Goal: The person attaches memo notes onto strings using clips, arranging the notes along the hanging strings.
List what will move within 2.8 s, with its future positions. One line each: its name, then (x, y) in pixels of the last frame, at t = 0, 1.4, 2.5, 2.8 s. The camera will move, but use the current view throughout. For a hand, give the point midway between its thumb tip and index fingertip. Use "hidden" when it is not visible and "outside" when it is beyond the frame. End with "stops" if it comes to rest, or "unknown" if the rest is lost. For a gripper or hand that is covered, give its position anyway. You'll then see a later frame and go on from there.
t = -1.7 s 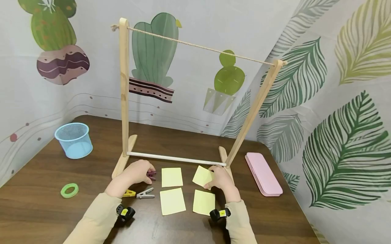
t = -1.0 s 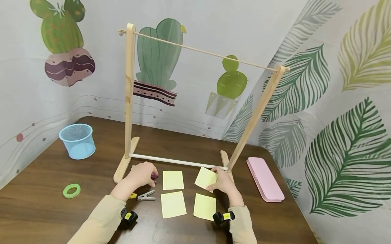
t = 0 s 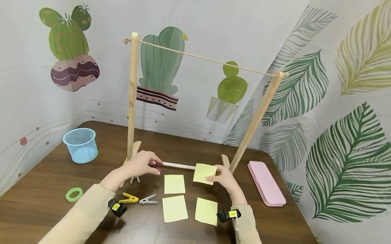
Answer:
purple clothespin: (157, 165) (160, 51) (154, 35) (153, 37)
yellow memo note: (205, 174) (165, 78) (154, 64) (154, 64)
left hand: (161, 169) (164, 54) (158, 21) (158, 24)
right hand: (208, 177) (168, 78) (157, 65) (158, 64)

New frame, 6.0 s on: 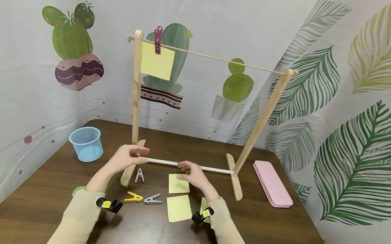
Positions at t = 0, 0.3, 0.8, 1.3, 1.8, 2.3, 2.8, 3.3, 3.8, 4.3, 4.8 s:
gray clothespin: (140, 175) (140, 175) (140, 175) (140, 176) (140, 176) (141, 176) (146, 171) (149, 169) (156, 158) (163, 130) (181, 99)
yellow memo note: (178, 184) (178, 184) (179, 183) (179, 182) (180, 181) (182, 179) (182, 177) (186, 174) (185, 166) (189, 148) (189, 123)
left hand: (148, 156) (149, 168) (143, 180) (140, 180) (140, 183) (142, 183) (150, 176) (152, 172) (159, 161) (167, 133) (184, 102)
right hand: (177, 171) (177, 177) (179, 182) (179, 182) (180, 179) (183, 173) (186, 172) (190, 170) (190, 163) (195, 145) (195, 121)

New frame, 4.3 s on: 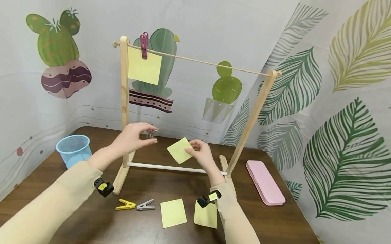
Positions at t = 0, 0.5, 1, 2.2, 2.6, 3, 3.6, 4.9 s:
gray clothespin: (153, 134) (169, 102) (185, 61) (180, 50) (180, 53) stops
yellow memo note: (180, 150) (179, 126) (179, 97) (179, 75) stops
left hand: (157, 136) (173, 105) (189, 63) (186, 36) (185, 39) (184, 42) (183, 44) (169, 81)
right hand: (186, 148) (186, 124) (186, 96) (186, 76) (186, 75) (185, 74) (185, 75) (190, 107)

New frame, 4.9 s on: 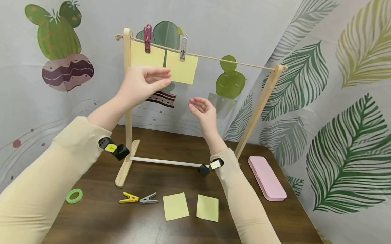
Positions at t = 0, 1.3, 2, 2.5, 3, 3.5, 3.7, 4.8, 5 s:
yellow clothespin: (129, 198) (129, 198) (129, 198) (130, 197) (132, 195) (139, 184) stops
yellow memo note: (176, 206) (176, 206) (176, 206) (175, 201) (175, 195) stops
left hand: (170, 76) (145, 161) (141, 189) (136, 199) (136, 197) (143, 186) (144, 186) (135, 190) (135, 189)
right hand: (191, 102) (170, 179) (168, 202) (170, 198) (172, 192) (176, 195) stops

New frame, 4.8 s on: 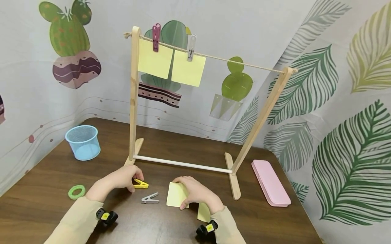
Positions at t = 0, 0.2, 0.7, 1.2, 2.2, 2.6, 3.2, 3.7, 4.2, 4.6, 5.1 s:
yellow clothespin: (141, 184) (141, 184) (146, 182) (151, 177) (162, 158) (171, 141) (194, 104) (217, 60) (224, 41) (223, 47) (221, 54)
yellow memo note: (177, 195) (177, 194) (178, 193) (180, 188) (182, 180) (190, 166) (206, 126) (214, 95) (217, 79) stops
left hand: (137, 188) (137, 188) (144, 185) (151, 178) (162, 158) (172, 139) (197, 105) (222, 63) (232, 36) (232, 39) (231, 42)
right hand: (177, 196) (177, 195) (177, 190) (181, 181) (184, 174) (193, 160) (212, 123) (220, 92) (225, 77) stops

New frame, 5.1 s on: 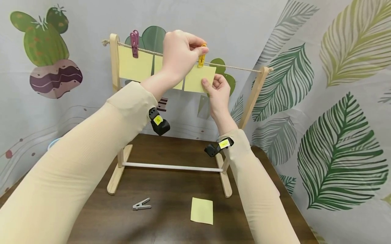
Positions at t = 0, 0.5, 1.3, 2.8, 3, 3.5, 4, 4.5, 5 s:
gray clothespin: (142, 205) (142, 205) (142, 205) (142, 205) (142, 205) (142, 205) (142, 203) (145, 198) (146, 192)
yellow memo note: (202, 211) (202, 211) (202, 211) (202, 211) (202, 211) (202, 211) (201, 209) (198, 207) (196, 205)
left hand: (209, 45) (208, 50) (205, 49) (162, 159) (157, 172) (149, 195) (143, 204) (145, 201) (145, 195)
right hand: (206, 76) (205, 76) (204, 78) (194, 160) (192, 173) (191, 192) (192, 199) (191, 197) (190, 194)

